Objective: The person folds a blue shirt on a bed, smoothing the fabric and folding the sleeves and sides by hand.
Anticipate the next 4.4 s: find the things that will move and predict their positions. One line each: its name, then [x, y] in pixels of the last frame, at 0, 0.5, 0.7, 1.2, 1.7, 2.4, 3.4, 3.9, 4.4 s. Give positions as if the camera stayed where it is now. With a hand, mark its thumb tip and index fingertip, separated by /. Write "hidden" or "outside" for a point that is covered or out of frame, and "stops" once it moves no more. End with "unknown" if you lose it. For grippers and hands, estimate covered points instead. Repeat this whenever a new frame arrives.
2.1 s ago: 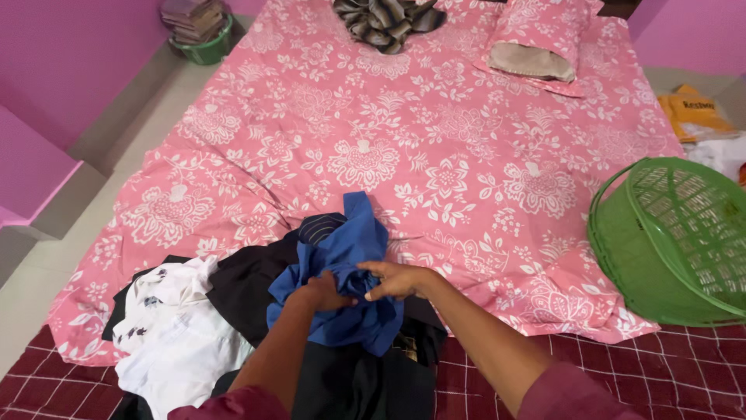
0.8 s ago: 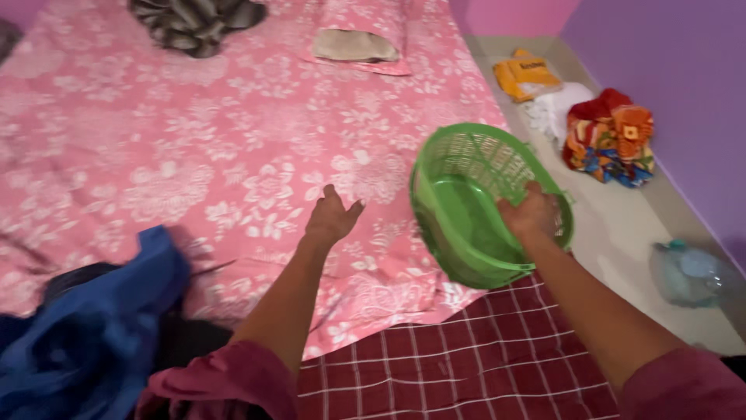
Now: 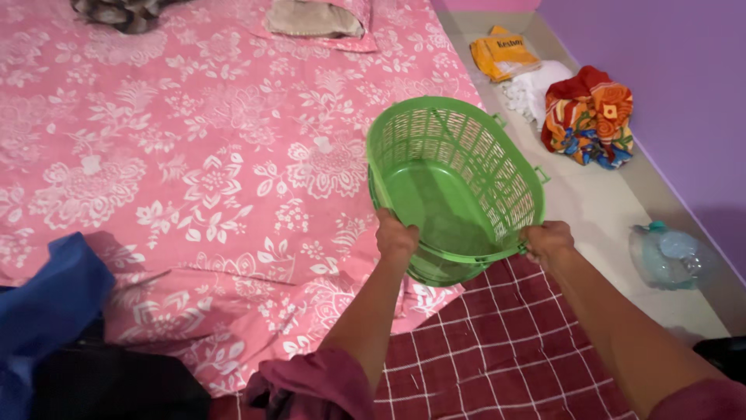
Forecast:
green plastic basket: [452, 189] [299, 112] [212, 70] [185, 41] [181, 39] [139, 205] stops
left hand: [414, 227]/[388, 213] [307, 178]/[272, 175] [273, 167]/[246, 171] [275, 126]/[276, 128] [228, 122]/[213, 134] [259, 245]/[207, 229] [269, 265]/[222, 251] [254, 262]/[217, 260] [246, 260]/[220, 258]
right hand: [521, 236]/[524, 237] [419, 139]/[420, 135] [353, 98]/[354, 88] [313, 90]/[320, 61] [297, 107]/[291, 77] [287, 196]/[282, 164] [281, 253]/[266, 206] stops

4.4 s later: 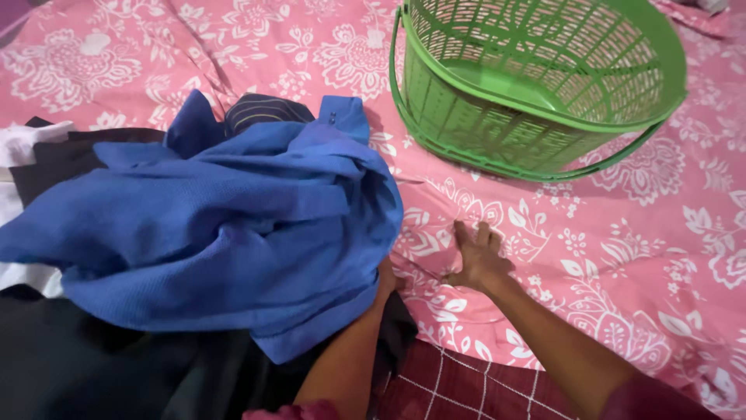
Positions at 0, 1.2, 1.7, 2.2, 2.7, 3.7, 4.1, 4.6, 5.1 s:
left hand: [385, 262]/[363, 241] [214, 356]/[210, 261] [166, 353]/[201, 282] [76, 303]/[97, 259] [102, 319]/[127, 269] [129, 268]/[167, 229] [231, 242]/[272, 206] [359, 206]/[379, 191] [450, 268]/[500, 252]
right hand: [442, 287]/[456, 222] [268, 285]/[315, 249] [272, 273]/[332, 253] [190, 297]/[266, 278] [170, 392]/[252, 390] [185, 398]/outside [278, 381]/outside [385, 375]/outside [457, 411]/outside

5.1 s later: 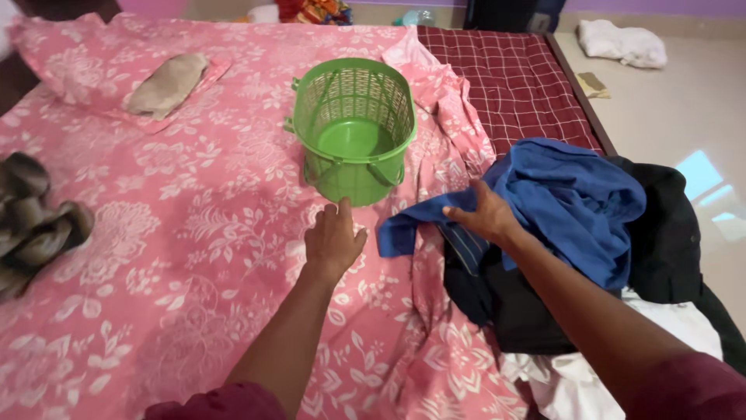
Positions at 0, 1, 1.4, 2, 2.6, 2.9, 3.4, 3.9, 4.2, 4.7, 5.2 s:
green plastic basket: [353, 131] [358, 126] [332, 143] [181, 178] [159, 170] [168, 183] stops
blue long-sleeved shirt: [562, 208] [562, 208] [562, 208] [562, 208] [562, 208] [562, 208] [562, 208] [546, 210] [541, 201] [486, 224] [376, 284]
left hand: [365, 233]/[344, 200] [348, 170]/[352, 169] [328, 197]/[335, 196] [166, 237]/[174, 235] [204, 224]/[184, 189] [310, 208]/[307, 180] [465, 231]/[458, 202] [499, 211]/[479, 204] [496, 192]/[481, 191] [401, 210]/[401, 215] [293, 246]/[288, 248]
right hand: [447, 213]/[477, 180] [382, 177]/[398, 156] [355, 182]/[366, 185] [203, 221]/[214, 214] [247, 217]/[251, 180] [367, 221]/[376, 190] [501, 213]/[525, 191] [503, 208]/[506, 201] [497, 199]/[498, 189] [484, 221]/[496, 194] [422, 271]/[420, 263]

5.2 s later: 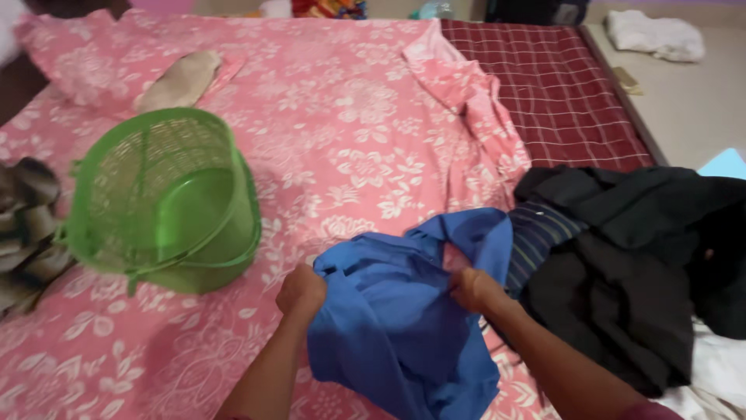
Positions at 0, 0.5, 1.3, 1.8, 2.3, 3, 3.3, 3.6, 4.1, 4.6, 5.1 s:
blue long-sleeved shirt: [402, 315] [319, 340] [334, 337] [333, 341] [335, 351] outside outside outside outside [245, 395] outside
left hand: [311, 273]/[306, 273] [211, 306]/[214, 306] [274, 337]/[267, 317] [269, 342]/[259, 323] [246, 366]/[233, 351] outside outside outside outside outside outside
right hand: [453, 294]/[452, 284] [358, 309]/[359, 305] [335, 327]/[337, 301] [327, 302]/[333, 291] [323, 284]/[333, 256] outside [209, 397]/[199, 366] [187, 384]/[177, 380] [134, 394]/[106, 372] [246, 348]/[240, 324] [207, 334]/[209, 298]

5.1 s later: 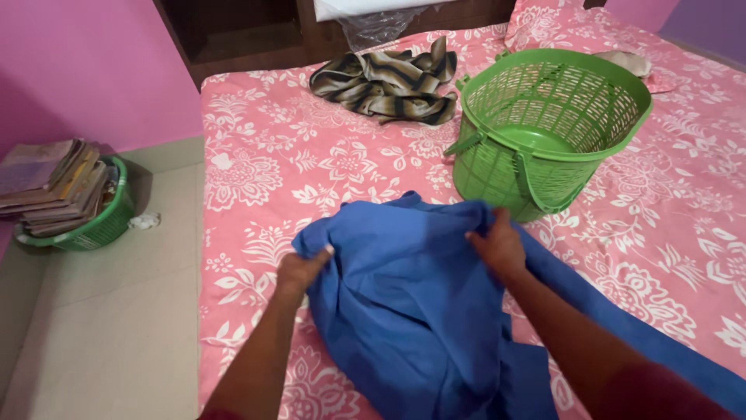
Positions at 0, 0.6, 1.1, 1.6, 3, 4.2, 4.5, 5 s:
blue long-sleeved shirt: [420, 303] [422, 305] [423, 309] [426, 308] [440, 312] [436, 295] [432, 297] [445, 306]
left hand: [329, 253]/[313, 269] [339, 312]/[334, 285] [345, 317]/[338, 285] [343, 302]/[326, 287] [338, 260]/[312, 256] [337, 237]/[331, 228] [335, 240]/[330, 229] [357, 243]/[352, 244]
right hand: [471, 230]/[497, 212] [474, 281]/[497, 263] [475, 272]/[497, 275] [508, 264]/[525, 266] [379, 256]/[397, 219] [369, 261]/[393, 236] stops

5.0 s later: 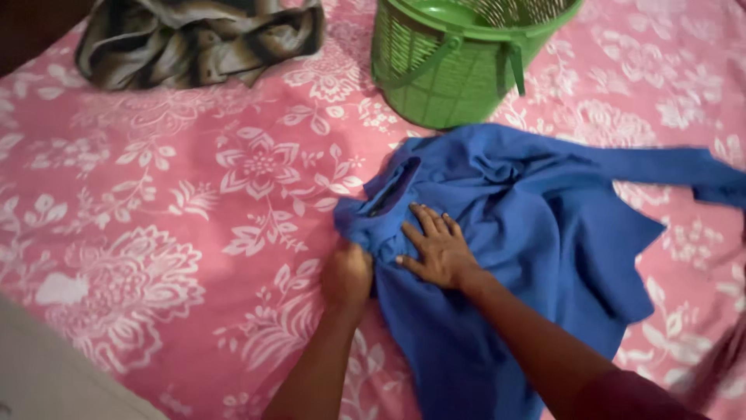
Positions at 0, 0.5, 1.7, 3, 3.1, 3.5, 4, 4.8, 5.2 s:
blue long-sleeved shirt: [507, 257] [504, 260] [494, 288] [486, 268] [479, 264] [478, 252] [477, 248] [482, 253] [486, 262]
left hand: [364, 254]/[356, 258] [371, 230]/[360, 209] [405, 234]/[385, 204] [449, 209]/[425, 162] [436, 191]/[398, 157] [378, 151]/[372, 142] [424, 190]/[412, 164] [403, 163]/[393, 154] [440, 188]/[422, 137]
right hand: [400, 262]/[406, 225] [397, 259]/[410, 233] [496, 221]/[536, 190] [637, 265]/[658, 276] [638, 266]/[653, 279] [684, 254]/[686, 267] [632, 264]/[649, 276] [663, 261]/[655, 259] [637, 286]/[625, 302]

